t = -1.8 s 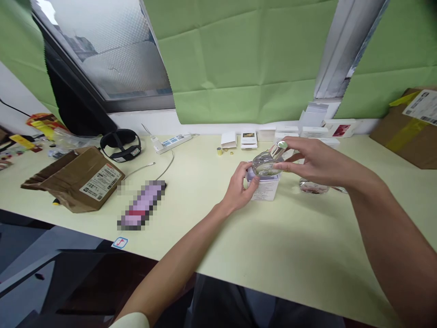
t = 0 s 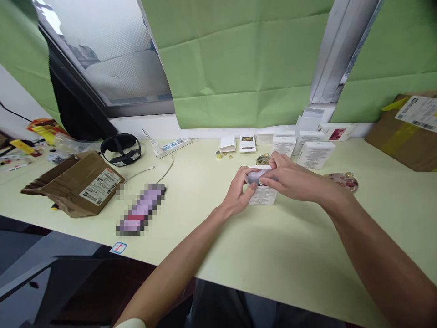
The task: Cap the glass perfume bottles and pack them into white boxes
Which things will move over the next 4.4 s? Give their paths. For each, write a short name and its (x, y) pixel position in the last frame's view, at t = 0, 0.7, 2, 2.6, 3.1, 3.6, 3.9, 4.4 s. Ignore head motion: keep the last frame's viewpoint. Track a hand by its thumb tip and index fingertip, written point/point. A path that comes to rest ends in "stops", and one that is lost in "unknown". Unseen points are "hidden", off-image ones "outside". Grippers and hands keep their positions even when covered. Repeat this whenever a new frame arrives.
left hand: (258, 183)/(260, 173) (254, 181)/(256, 168) (252, 183)/(260, 178) (252, 179)/(261, 180) (258, 181)/(264, 180) (257, 182)/(266, 182) (257, 182)/(267, 183) (257, 184)/(269, 184)
right hand: (262, 181)/(268, 191) (278, 180)/(269, 171) (270, 180)/(261, 178) (269, 182)/(262, 178) (268, 181)/(262, 179) (269, 184)/(262, 180) (267, 183)/(261, 178) (268, 185)/(263, 181)

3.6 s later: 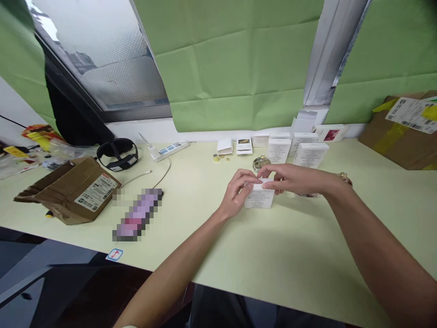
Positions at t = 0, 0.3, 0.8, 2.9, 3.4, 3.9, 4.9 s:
white box with printed text: (259, 195) (259, 196) (260, 197) (253, 188) (226, 166) stops
white box with red picture: (330, 134) (330, 134) (330, 134) (330, 134) (330, 134) (328, 137) (325, 143)
left hand: (253, 184)/(262, 184) (253, 185)/(263, 185) (253, 187)/(265, 186) (248, 183)/(260, 171) (219, 163)/(227, 153) (212, 162)/(214, 147) (235, 144)/(231, 135)
right hand: (265, 186)/(259, 182) (263, 185)/(257, 180) (263, 187)/(260, 183) (400, 123)/(389, 119) (363, 134)/(364, 127) unknown

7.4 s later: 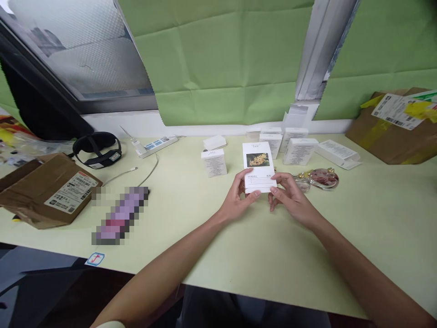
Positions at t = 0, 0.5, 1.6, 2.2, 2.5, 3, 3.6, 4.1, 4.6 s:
white box with printed text: (214, 162) (214, 162) (214, 162) (214, 162) (214, 162) (212, 162) (189, 161) (185, 155) (185, 155)
white box with yellow flower picture: (259, 167) (258, 166) (258, 171) (240, 196) stops
left hand: (260, 193)/(253, 171) (258, 191)/(253, 172) (255, 191)/(253, 179) (234, 216)/(238, 205) (231, 171)/(231, 168) (207, 163)/(206, 154) (191, 156)/(189, 143) (221, 156)/(225, 151) (227, 155)/(225, 151)
right hand: (273, 189)/(272, 181) (272, 191)/(271, 180) (273, 190)/(272, 186) (252, 215)/(245, 209) (256, 210)/(250, 203) (250, 218)/(240, 206) (252, 216)/(243, 205) (255, 210)/(247, 205) (255, 209)/(248, 204)

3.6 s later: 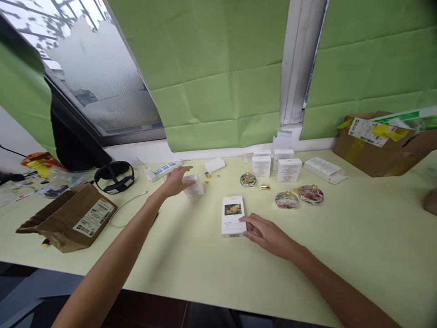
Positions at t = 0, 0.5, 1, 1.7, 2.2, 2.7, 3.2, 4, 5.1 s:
small gold spray nozzle: hidden hidden hidden (259, 186) (252, 192) (249, 176) (255, 169) (262, 169) (255, 172)
left hand: (195, 181)/(193, 169) (221, 178)/(225, 174) (227, 176)/(225, 173) (262, 190)/(270, 174) (243, 176)/(246, 168) (248, 181)/(253, 163) (247, 188)/(247, 173) (249, 193)/(257, 181) (247, 175)/(254, 182)
right hand: (248, 233)/(240, 223) (249, 228)/(243, 222) (250, 226)/(244, 222) (263, 191)/(259, 183) (253, 199)/(254, 191) (251, 179)/(248, 173) (259, 171)/(255, 169) (263, 172)/(262, 170) (253, 174)/(254, 173)

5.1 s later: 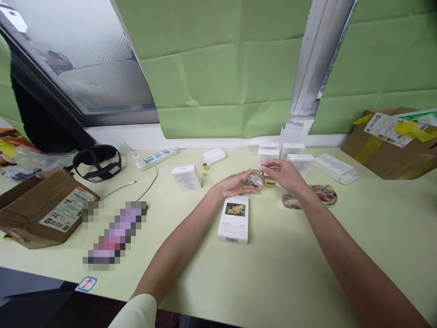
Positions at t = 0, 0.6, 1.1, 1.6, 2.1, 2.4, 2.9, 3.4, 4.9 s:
small gold spray nozzle: (263, 167) (263, 166) (259, 171) (255, 170) (252, 171) (252, 175) stops
left hand: (252, 169)/(259, 177) (248, 180)/(247, 181) (251, 178)/(253, 168) (256, 174)/(261, 157) (252, 174)/(257, 160) (255, 177)/(257, 170) (254, 180)/(252, 173) (251, 179)/(256, 175) (247, 180)/(255, 176)
right hand: (260, 168)/(261, 167) (263, 167)/(262, 165) (261, 175)/(257, 173) (257, 177)/(250, 169) (258, 184)/(256, 165) (258, 191)/(255, 169) (256, 188)/(250, 175) (257, 187)/(249, 177) (263, 182)/(247, 178)

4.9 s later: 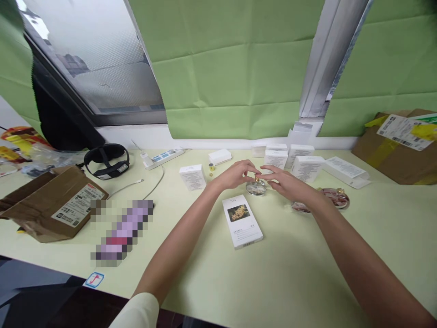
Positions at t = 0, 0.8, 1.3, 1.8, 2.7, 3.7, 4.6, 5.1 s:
white box with yellow flower picture: (242, 220) (242, 220) (242, 220) (242, 220) (242, 220) (242, 220) (240, 216) (243, 190)
round glass perfume bottle with gold neck: (256, 188) (256, 188) (256, 188) (256, 188) (256, 187) (256, 188) (261, 186) (282, 166)
gold cylindrical cap: (277, 186) (277, 186) (277, 186) (275, 186) (258, 169) (257, 176) (260, 177) (295, 151)
left hand: (255, 181)/(263, 177) (247, 189)/(259, 173) (249, 189)/(258, 170) (250, 188)/(250, 180) (252, 189)/(250, 183) (256, 190)/(258, 170) (244, 201)/(245, 190) (238, 176)/(242, 180)
right hand: (271, 183)/(254, 179) (276, 184)/(255, 179) (278, 183)/(255, 177) (279, 184)/(272, 180) (259, 172)/(256, 165) (276, 188)/(255, 175) (261, 187)/(261, 184) (287, 167)/(285, 159)

